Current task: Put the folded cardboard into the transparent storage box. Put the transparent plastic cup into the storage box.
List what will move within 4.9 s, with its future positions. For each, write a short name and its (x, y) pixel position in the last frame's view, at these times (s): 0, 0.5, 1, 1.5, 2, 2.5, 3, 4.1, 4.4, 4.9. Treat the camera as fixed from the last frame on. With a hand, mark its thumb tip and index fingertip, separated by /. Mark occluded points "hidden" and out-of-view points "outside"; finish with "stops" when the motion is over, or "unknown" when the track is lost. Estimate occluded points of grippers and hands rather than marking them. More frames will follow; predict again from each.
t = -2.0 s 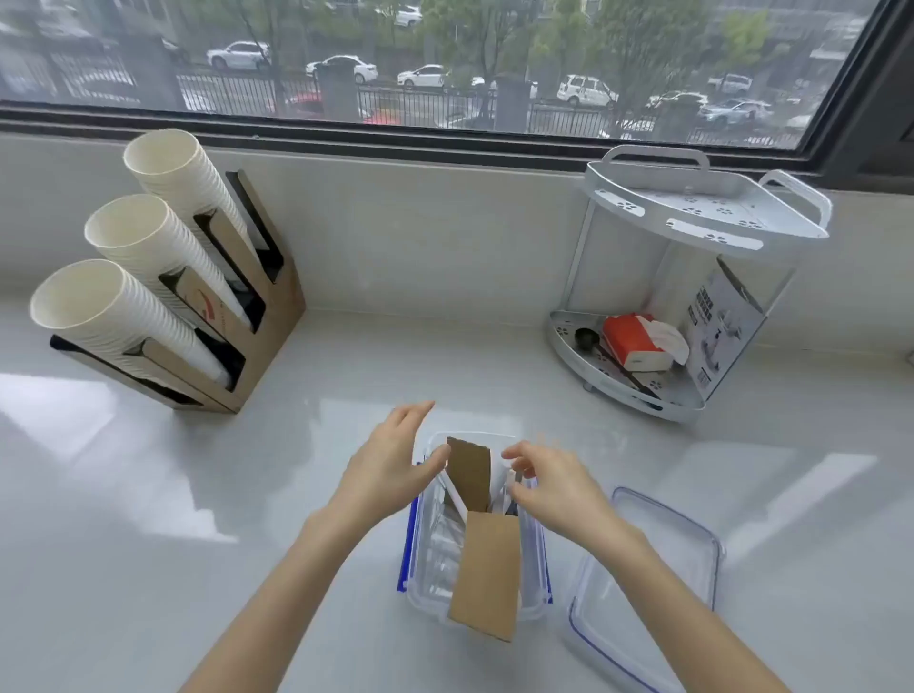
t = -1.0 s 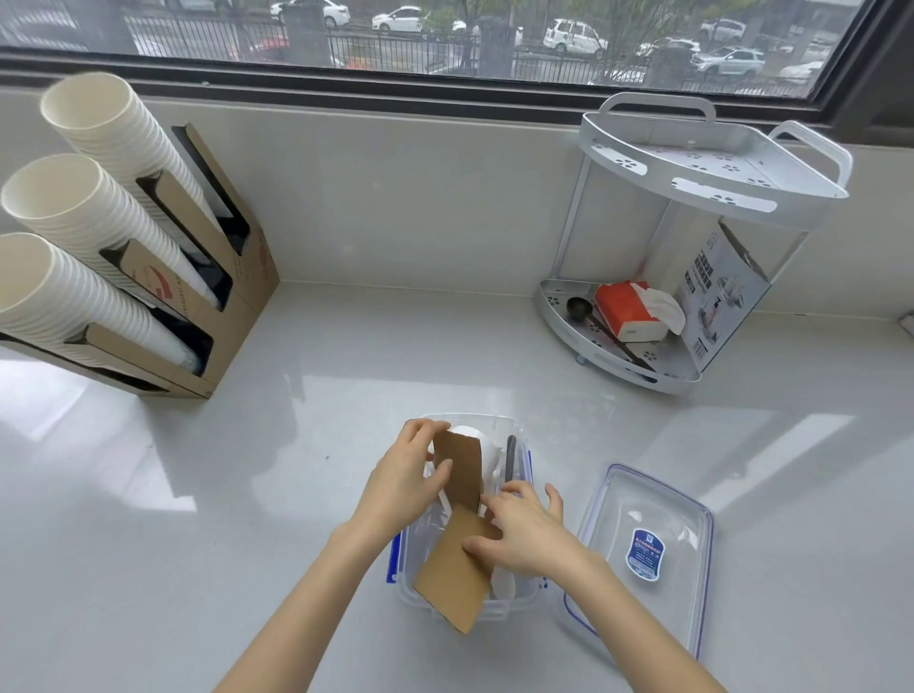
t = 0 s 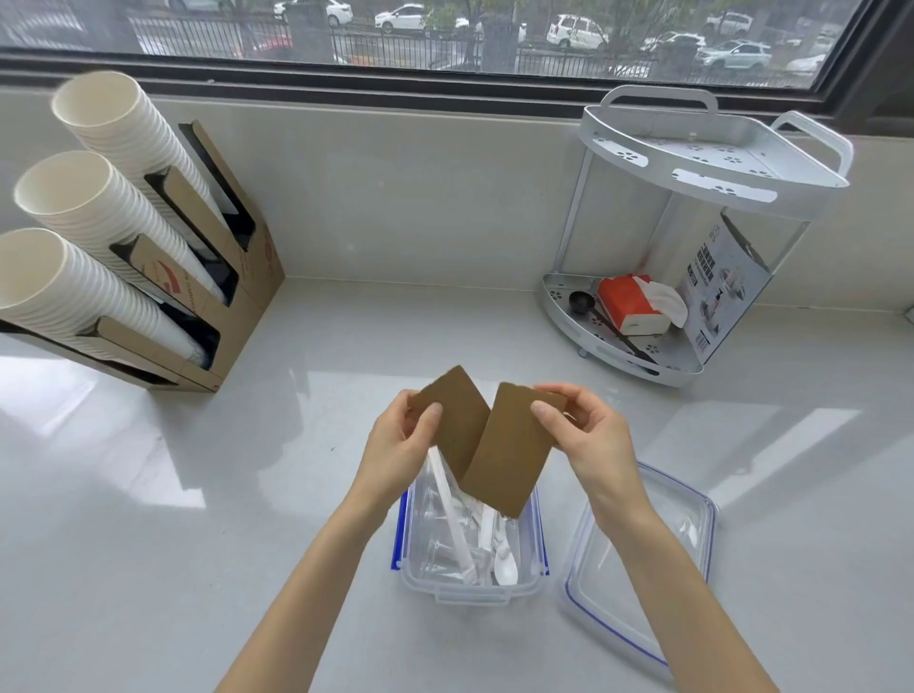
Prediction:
folded brown cardboard sleeve: (511, 449) (491, 474) (466, 456) (461, 461) (431, 511) (416, 510) (421, 516) (423, 486) (421, 480) (427, 485)
folded brown cardboard sleeve: (453, 419) (532, 503) (466, 450) (461, 459) (436, 512) (417, 511) (419, 517) (419, 487) (419, 480) (424, 485)
transparent plastic cup: (446, 526) (446, 526) (446, 526) (446, 526) (446, 526) (446, 526) (446, 526) (450, 502) (461, 470) (473, 459)
transparent plastic cup: (444, 559) (444, 559) (444, 559) (444, 559) (444, 559) (444, 559) (444, 559) (444, 559) (449, 535) (451, 541)
left hand: (436, 400)/(445, 406) (480, 434)/(490, 418) (457, 436)/(429, 393) (447, 450)/(453, 413) (420, 491)/(428, 469) (421, 486)/(416, 477) (423, 482)/(417, 464) (454, 539)/(434, 532) (453, 528)/(446, 526) (455, 531)/(448, 539)
right hand: (531, 401)/(531, 389) (488, 411)/(498, 388) (486, 439)/(483, 430) (477, 449)/(485, 449) (439, 489)/(447, 484) (408, 513)/(413, 496) (462, 516)/(446, 497) (456, 514)/(448, 466) (452, 483)/(462, 446) (468, 461)/(474, 448)

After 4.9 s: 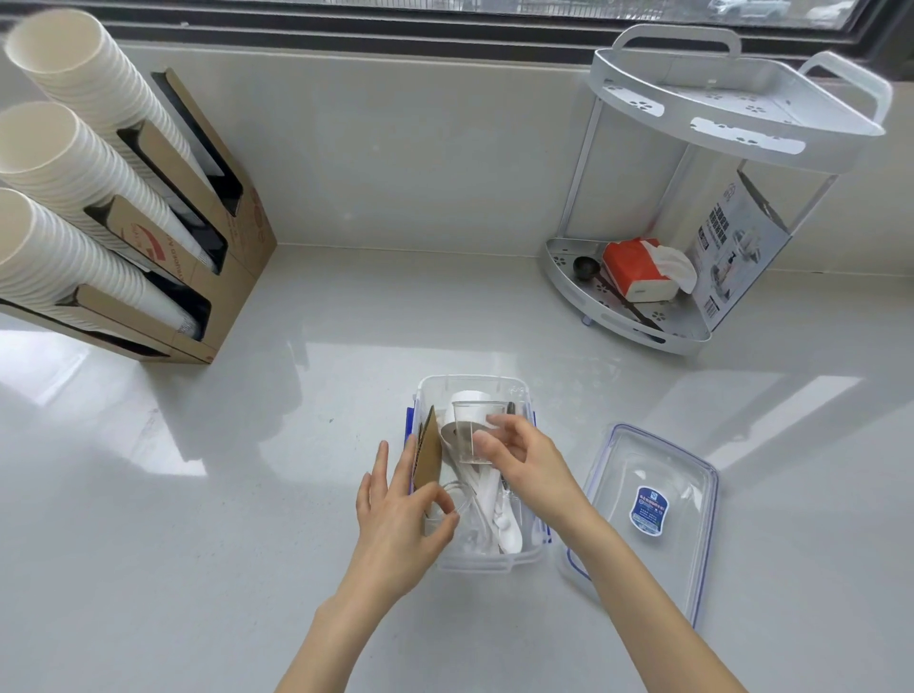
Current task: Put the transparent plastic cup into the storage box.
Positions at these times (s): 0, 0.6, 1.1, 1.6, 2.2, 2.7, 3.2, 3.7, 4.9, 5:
transparent plastic cup: (477, 432) (451, 434) (455, 433) (501, 412) (513, 399) (472, 465) (466, 483) (427, 468) (464, 496) (467, 497)
transparent plastic cup: (454, 514) (451, 508) (467, 517) (504, 498) (489, 480) (471, 481) (465, 496) (427, 481) (464, 513) (466, 513)
left hand: (457, 501)/(450, 509) (444, 483)/(445, 501) (428, 488)/(451, 470) (427, 504)/(435, 477) (503, 487)/(476, 436) (490, 488)/(450, 410) (480, 496)/(462, 435) (445, 473)/(425, 421) (483, 483)/(467, 447) (487, 488)/(466, 460)
right hand: (470, 432)/(477, 418) (442, 429)/(451, 443) (448, 424)/(458, 441) (508, 401)/(492, 420) (511, 393)/(493, 415) (483, 456)/(503, 397) (485, 468)/(478, 435) (459, 485)/(461, 461) (517, 466)/(517, 435) (517, 464)/(514, 437)

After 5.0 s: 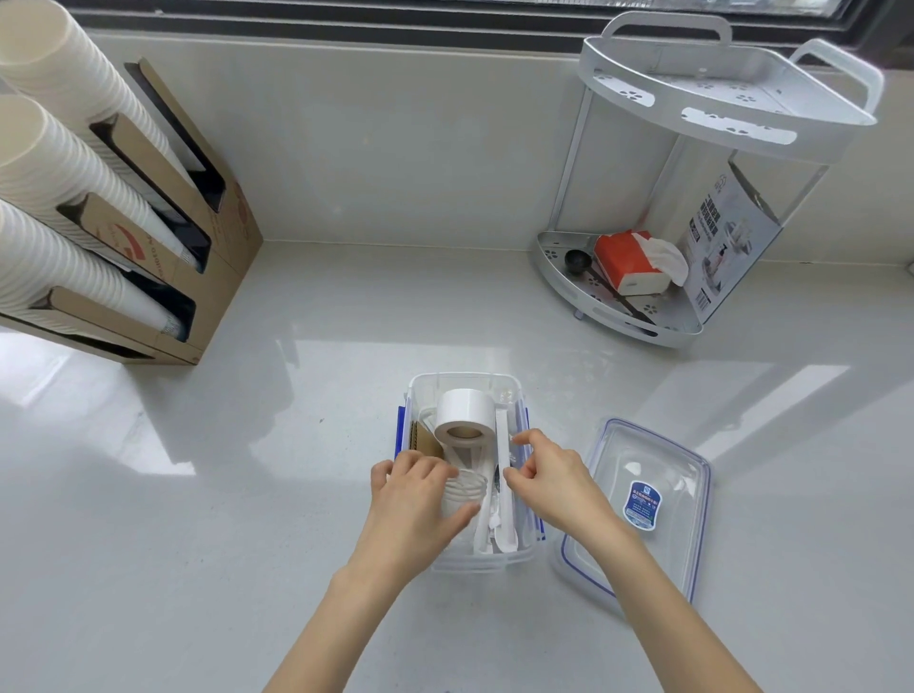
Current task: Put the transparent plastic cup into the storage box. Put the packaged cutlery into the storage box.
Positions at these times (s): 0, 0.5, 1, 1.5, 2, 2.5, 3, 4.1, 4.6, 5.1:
bunch of paper-wrapped straws: (494, 486) (484, 495) (487, 509) (487, 513) (488, 511) (500, 495) (528, 485) (486, 469) (454, 472) (466, 485)
white plastic spoon: (506, 514) (506, 514) (479, 520) hidden hidden hidden (525, 504) (535, 476) (571, 447) (546, 461)
white label roll: (466, 417) (466, 417) (466, 417) (452, 407) (451, 410) (445, 416) stops
left hand: (479, 488)/(458, 459) (458, 476)/(460, 450) (445, 479)/(450, 455) (447, 481)/(449, 458) (448, 481)/(451, 460) (447, 483)/(449, 460) (447, 485)/(449, 456) (505, 433)/(541, 429) (458, 433)/(473, 423) (482, 415)/(516, 424)
right hand: (510, 463)/(506, 435) (501, 476)/(502, 458) (452, 471)/(503, 431) (472, 466)/(495, 431) (467, 462)/(489, 432) (477, 460)/(481, 447) (499, 454)/(506, 464) (496, 420)/(486, 447) (554, 384)/(522, 386) (478, 415)/(486, 424)

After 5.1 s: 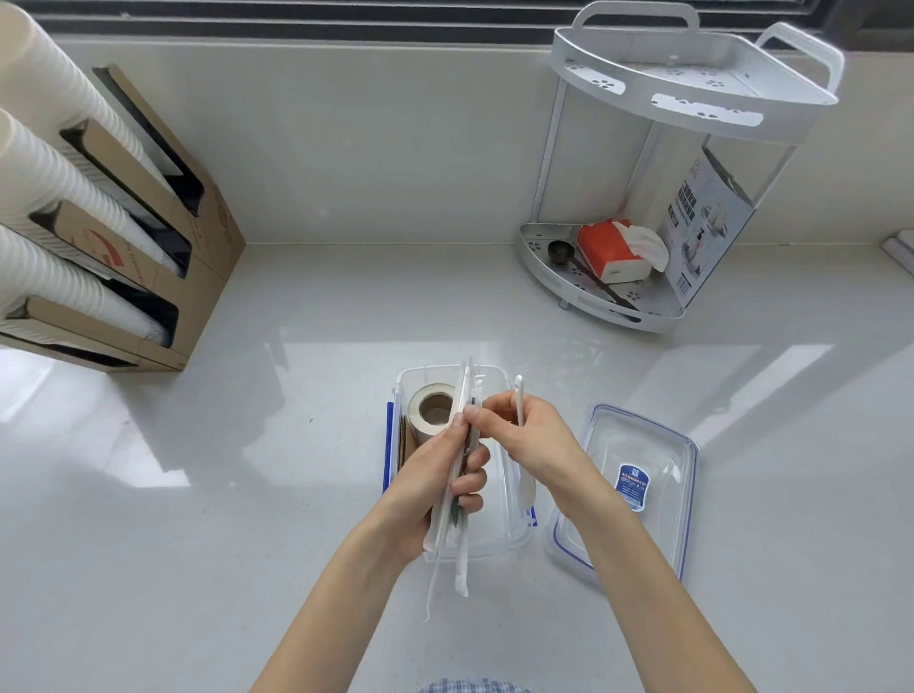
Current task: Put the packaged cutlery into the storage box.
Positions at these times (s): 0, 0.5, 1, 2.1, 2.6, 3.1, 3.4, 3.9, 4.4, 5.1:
bunch of paper-wrapped straws: (453, 472) (458, 489) (406, 410) (380, 398) (499, 444) (500, 457) (498, 479) stops
white plastic spoon: (521, 436) (522, 439) (538, 438) (505, 482) (581, 433) (577, 441) (570, 450) (543, 450) (510, 475) (472, 504)
black fork in clear wrapper: (470, 450) (479, 463) (540, 448) (518, 486) (588, 428) (584, 433) (576, 441) (542, 430) (482, 456) (471, 465)
left hand: (468, 404)/(502, 411) (470, 419)/(497, 427) (394, 362)/(412, 379) (361, 358)/(387, 369) (494, 438)/(510, 424) (508, 448)/(506, 446) (509, 419)/(496, 430) (490, 403)/(490, 410) (422, 428)/(429, 422) (444, 469)/(428, 467)
right hand: (464, 404)/(472, 413) (486, 406)/(466, 418) (529, 382)/(513, 396) (452, 429)/(459, 445) (582, 368)/(575, 379) (574, 386)/(576, 388) (566, 395)/(562, 397) (525, 409)/(523, 410) (466, 442)/(484, 428) (480, 447)/(479, 421)

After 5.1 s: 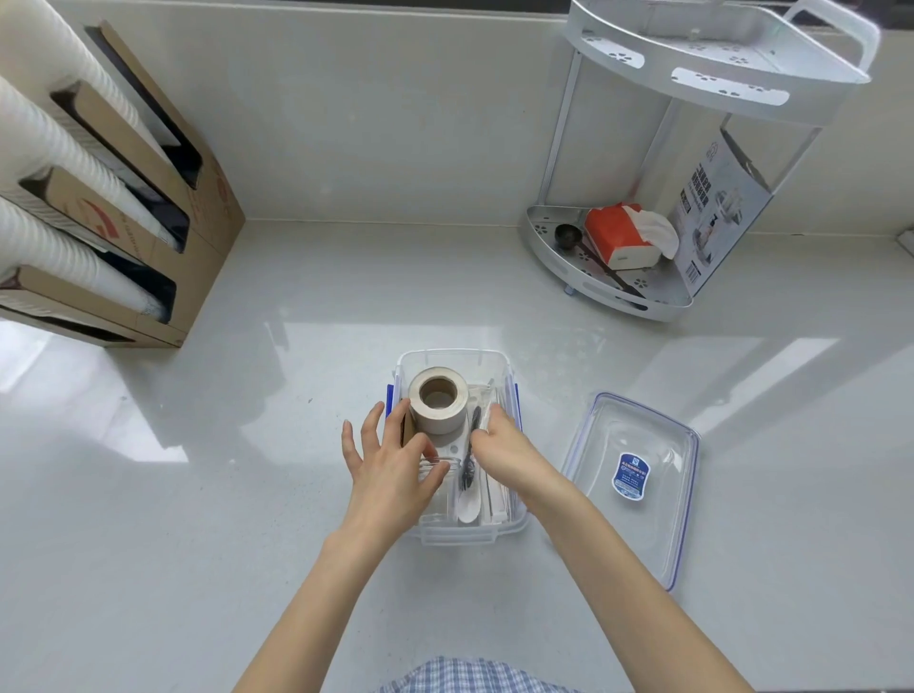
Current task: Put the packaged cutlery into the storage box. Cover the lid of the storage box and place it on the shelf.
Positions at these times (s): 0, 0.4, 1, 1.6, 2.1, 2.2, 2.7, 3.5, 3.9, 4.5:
clear lid with blue rim and label: (628, 486) (628, 486) (628, 486) (631, 489) (648, 435) (646, 429) (496, 422) (455, 434) stops
left hand: (444, 453)/(427, 451) (446, 444)/(436, 427) (578, 445)/(575, 407) (600, 479)/(561, 433) (603, 427)/(570, 378) (587, 412)/(562, 364) (436, 417)/(426, 389) (407, 437)/(390, 406) stops
right hand: (480, 432)/(480, 406) (480, 426)/(471, 394) (659, 457)/(647, 436) (683, 493)/(684, 501) (685, 456)/(685, 435) (679, 443)/(678, 421) (550, 428)/(554, 390) (509, 442)/(516, 406) (501, 443)/(520, 433) (512, 438)/(527, 409)

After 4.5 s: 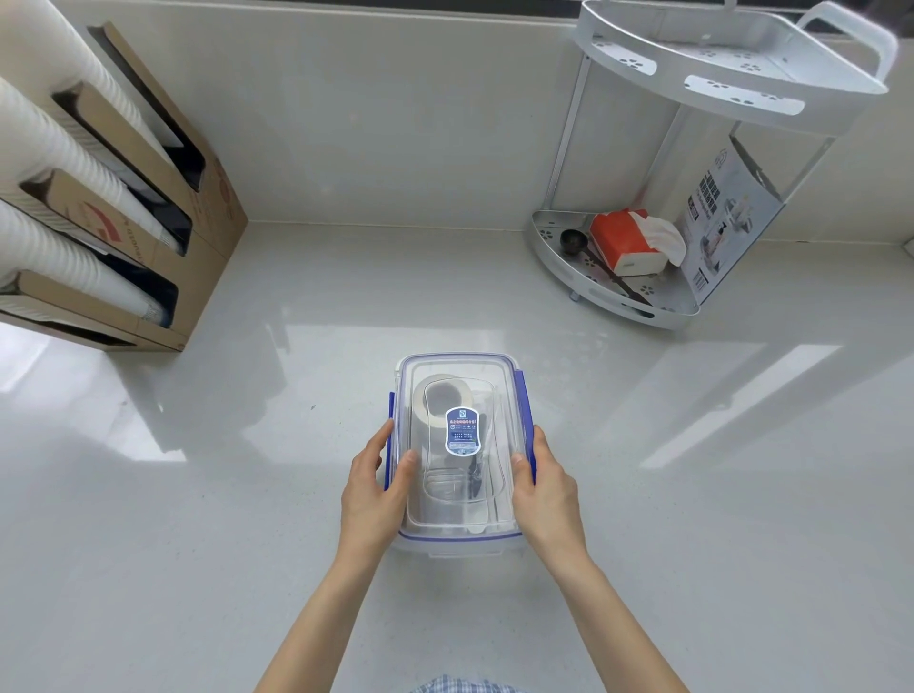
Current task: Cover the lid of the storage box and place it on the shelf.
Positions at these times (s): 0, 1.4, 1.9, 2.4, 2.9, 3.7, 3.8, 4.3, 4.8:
clear lid with blue rim and label: (460, 444) (461, 445) (472, 451) (574, 357) (737, 158) outside outside outside outside
transparent storage box with blue latches: (460, 457) (461, 457) (470, 463) (567, 376) (713, 203) outside outside outside (764, 1)
left hand: (415, 449)/(395, 414) (414, 445)/(393, 418) (427, 459)/(428, 465) (503, 376)/(520, 376) (621, 184)/(611, 195) outside outside outside outside/(748, 10)
right hand: (519, 449)/(534, 419) (513, 450)/(533, 416) (528, 457)/(528, 460) (639, 359)/(661, 410) (811, 160)/(847, 229) outside outside outside outside

